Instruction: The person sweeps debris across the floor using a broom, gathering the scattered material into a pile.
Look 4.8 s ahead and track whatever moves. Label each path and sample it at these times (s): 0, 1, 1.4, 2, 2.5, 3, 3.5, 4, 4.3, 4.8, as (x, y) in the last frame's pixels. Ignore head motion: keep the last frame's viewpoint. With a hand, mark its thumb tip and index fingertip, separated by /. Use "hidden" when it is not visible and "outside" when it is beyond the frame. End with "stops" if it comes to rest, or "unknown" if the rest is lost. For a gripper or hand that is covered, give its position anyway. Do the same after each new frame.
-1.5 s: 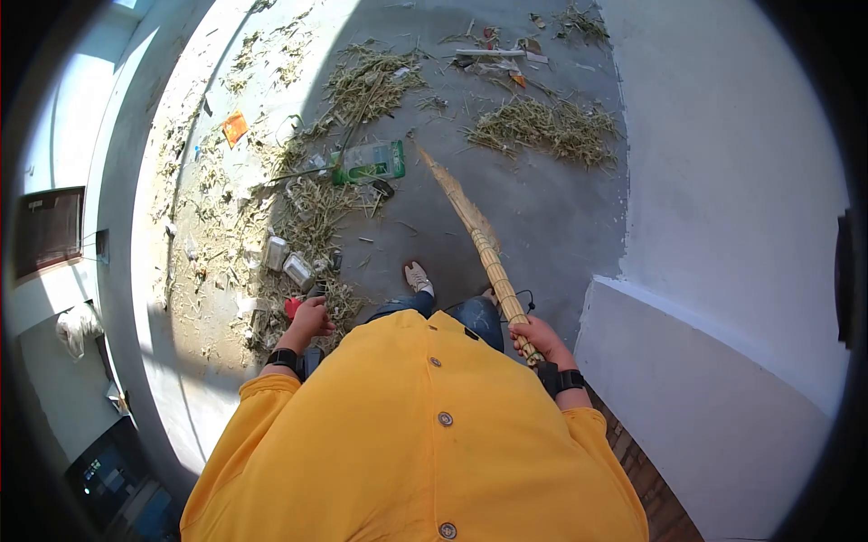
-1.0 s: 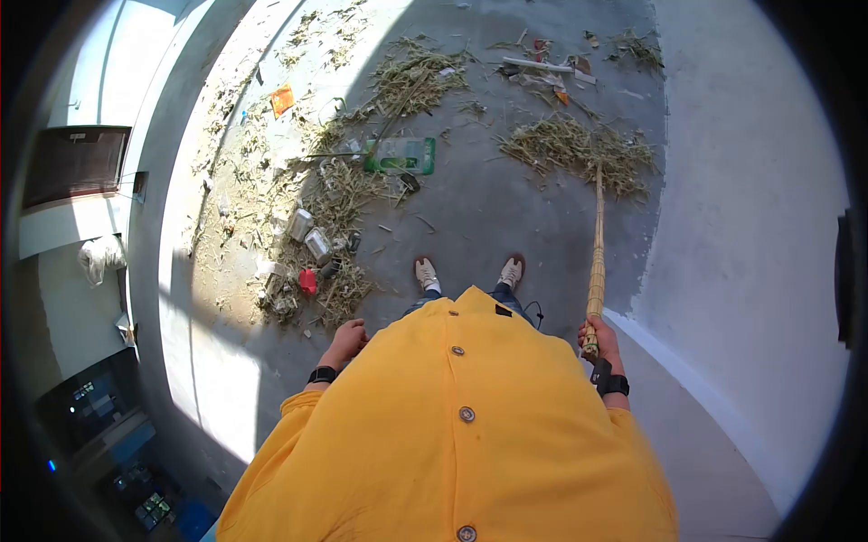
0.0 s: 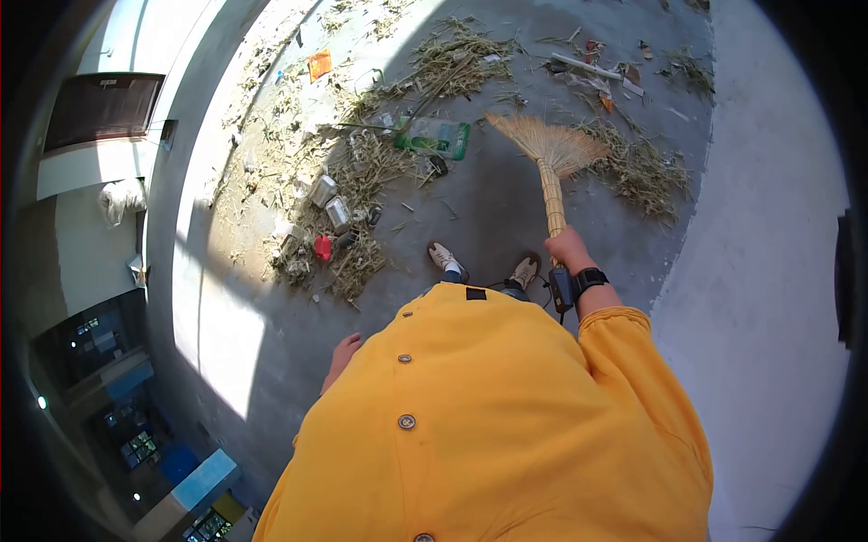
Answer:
straw hand broom: (551, 176) (570, 232) (546, 209) (547, 211) (556, 239) (548, 230) (567, 225) (603, 271) (547, 255) (575, 240)
left hand: (359, 344)/(358, 336) (358, 323)/(360, 313) stops
right hand: (552, 243)/(562, 236) (574, 325)/(585, 310) (562, 300)/(572, 286) (557, 296)/(567, 285) (575, 332)/(586, 315) (569, 320)/(578, 305) (571, 314)/(578, 303) (583, 333)/(584, 336) (548, 319)/(554, 317) (571, 333)/(577, 328)

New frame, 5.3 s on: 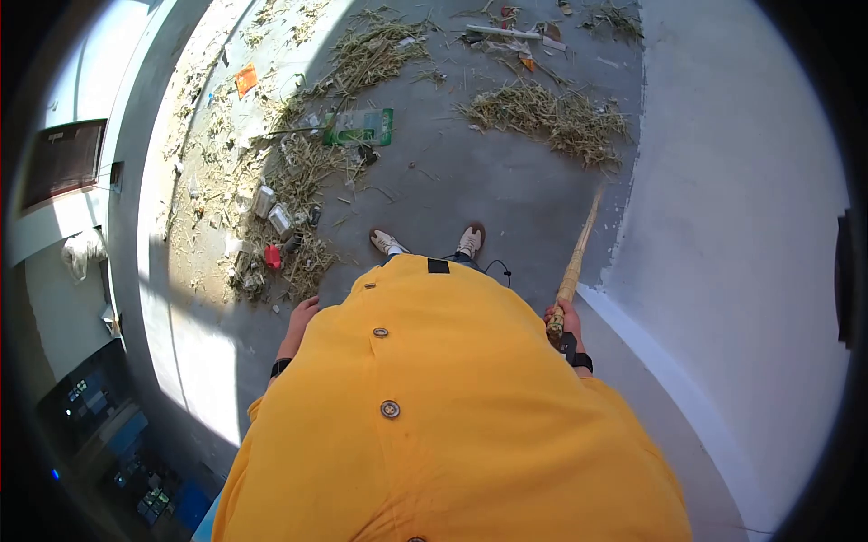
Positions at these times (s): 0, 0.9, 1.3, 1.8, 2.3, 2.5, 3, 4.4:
straw hand broom: (575, 264) (593, 251) (608, 249) (562, 177) (618, 214) (642, 200) (618, 152) (598, 113)
large pile of dry straw: (549, 118) (549, 118) (549, 118) (549, 118) (549, 118) (549, 118) (550, 100) (493, 62)
left hand: (316, 310)/(317, 300) (336, 266)/(337, 258) (324, 256)/(325, 249) (331, 194)/(330, 193) (352, 168)/(356, 165) (359, 191)/(361, 188) (404, 230)/(401, 222) (395, 268)/(390, 258)
right hand: (561, 297)/(558, 302) (576, 296)/(568, 301) (594, 257)/(590, 263) (566, 248)/(560, 253) (609, 253)/(602, 258) (641, 229)/(633, 234) (617, 195)/(618, 200) (591, 146)/(592, 151)

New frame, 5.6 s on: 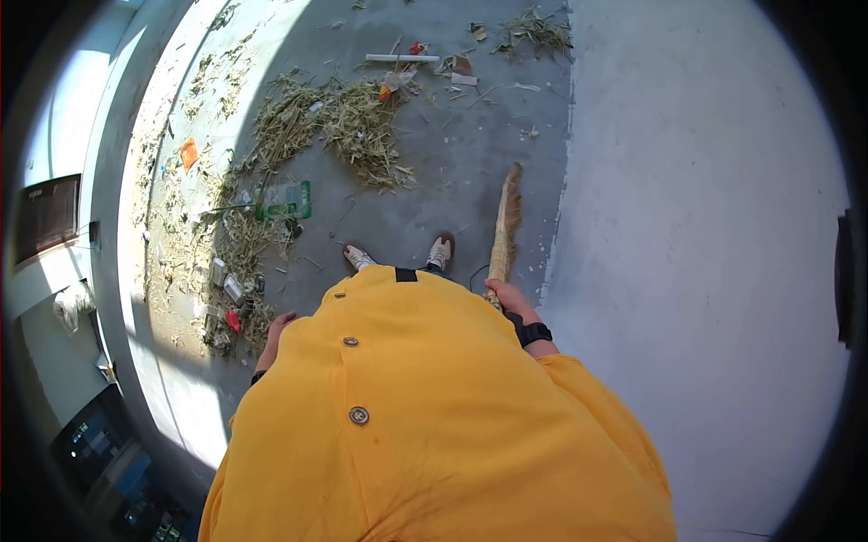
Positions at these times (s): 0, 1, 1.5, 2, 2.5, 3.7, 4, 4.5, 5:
straw hand broom: (503, 237) (511, 234) (379, 206) (457, 257) (349, 264) (513, 224) (537, 166) (462, 128) (526, 135)
large pile of dry straw: (364, 133) (364, 133) (342, 133) (350, 127) stops
right hand: (494, 279)/(493, 285) (491, 277)/(492, 281) (442, 273)/(445, 274) (471, 320)/(475, 322) (381, 315)/(388, 315) (526, 258)/(523, 265) (543, 181)/(541, 189) (522, 180)/(522, 188) (541, 179)/(534, 188)

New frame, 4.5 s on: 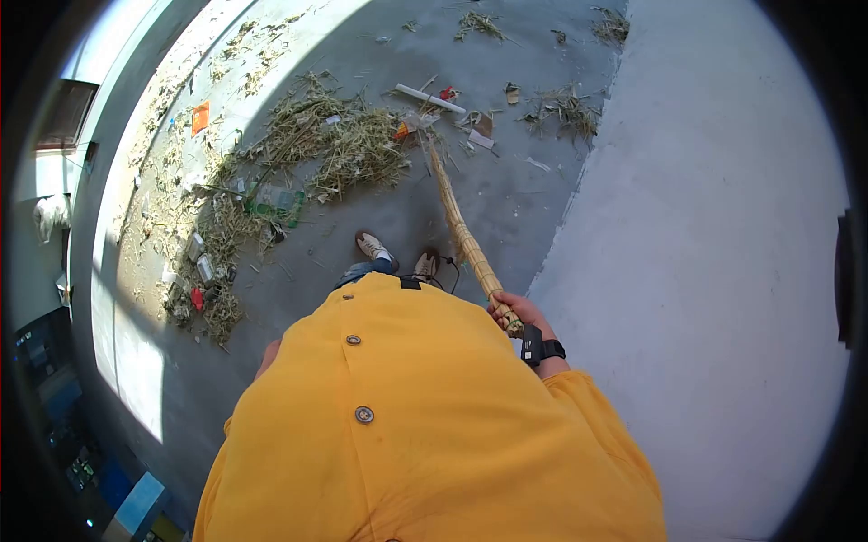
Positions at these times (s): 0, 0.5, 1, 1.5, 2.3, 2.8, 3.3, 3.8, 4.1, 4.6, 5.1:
straw hand broom: (458, 228) (515, 249) (543, 240) (487, 175) (584, 195) (490, 155) (563, 178) (502, 195) (413, 163) (452, 142) (587, 165)
long white tube: (430, 99) (430, 99) (430, 99) (460, 66) (431, 83) (431, 83) (431, 83) (431, 83) (423, 82) (427, 90) (427, 90)
small orange wrapper: (401, 131) (401, 131) (401, 131) (401, 131) (401, 131) (401, 131) (401, 131) (401, 131) (377, 123) (362, 111) (362, 111)
pale cardboard scrap: (480, 140) (480, 140) (480, 140) (439, 98) (386, 83) stops
left hand: (286, 339)/(287, 329) (280, 237)/(285, 223) (270, 253)/(273, 242) (312, 271)/(313, 261) (341, 287)/(335, 279) (339, 316)/(336, 309) (339, 297)/(336, 289) (298, 305)/(294, 298) (294, 318)/(294, 314) (301, 271)/(304, 260) (327, 244)/(326, 235)
right hand: (496, 295)/(494, 301) (513, 295)/(505, 301) (546, 270)/(537, 276) (538, 257)/(530, 263) (579, 209)/(575, 217) (531, 197)/(528, 205) (571, 221)/(569, 229) (488, 232)/(488, 238) (448, 207)/(451, 216) (497, 220)/(502, 220) (598, 187)/(592, 195)

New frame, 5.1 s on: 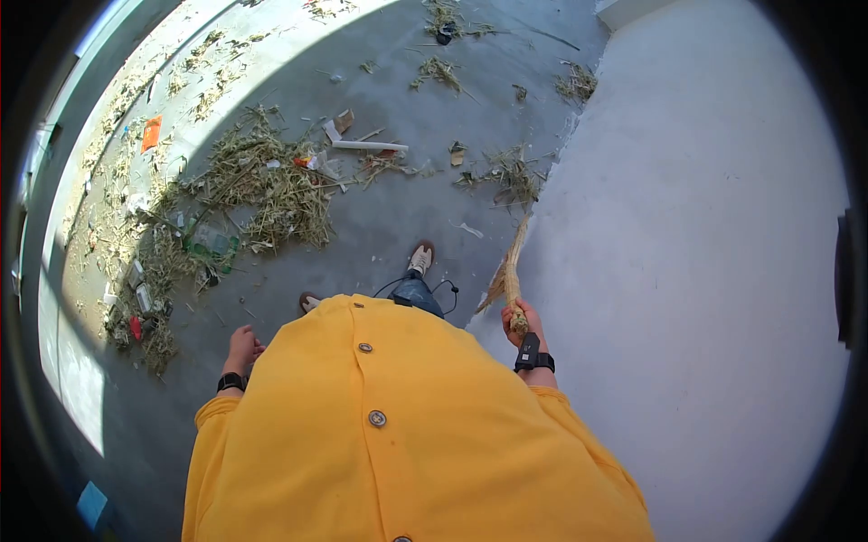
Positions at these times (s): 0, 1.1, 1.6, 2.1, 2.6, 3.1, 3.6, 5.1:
straw hand broom: (510, 274) (520, 196) (542, 219) (560, 199) (536, 164) (564, 141) (576, 170) (539, 166)
small clump of dry straw: (513, 175) (513, 175) (513, 175) (513, 175) (472, 141) (387, 83) (370, 85) (370, 85)
left hand: (254, 334)/(253, 321) (339, 220)/(338, 208) (294, 236)/(297, 229) (309, 257)/(308, 259) (351, 264)/(348, 261) (368, 227)/(361, 218) (361, 261)/(352, 255) (368, 278)/(356, 276)
right hand: (517, 297)/(510, 304) (539, 280)/(536, 282) (545, 254)/(537, 260) (570, 211)/(563, 215) (545, 196)/(543, 203) (580, 181)/(574, 186) (592, 175)/(589, 175) (532, 195)/(529, 201)

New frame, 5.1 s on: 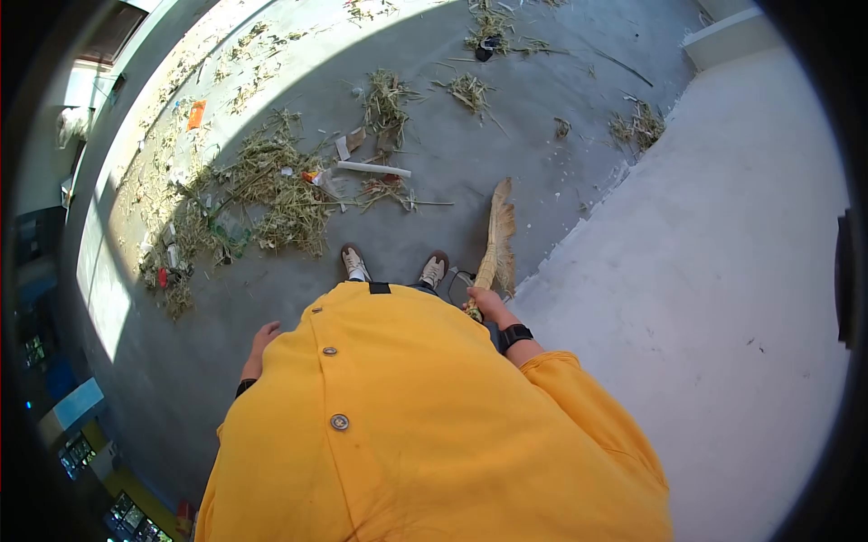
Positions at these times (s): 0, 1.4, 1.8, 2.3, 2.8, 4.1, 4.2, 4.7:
straw hand broom: (495, 251) (381, 241) (315, 215) (464, 258) (489, 250) (537, 274) (531, 267) (492, 163)
small orange wrapper: (309, 176) (309, 176) (277, 177) stops
left hand: (279, 332)/(277, 324) (239, 327)/(242, 317) (233, 311)/(237, 300) (269, 304)/(274, 294) (271, 321)/(273, 309) (317, 277)/(320, 263) (313, 263)/(317, 250) (297, 193)/(304, 184)
right hand: (470, 286)/(470, 290) (394, 303)/(402, 299) (371, 296)/(378, 265) (468, 347)/(478, 326) (485, 283)/(483, 290) (543, 288)/(536, 293) (539, 277)/(532, 281) (483, 193)/(480, 201)

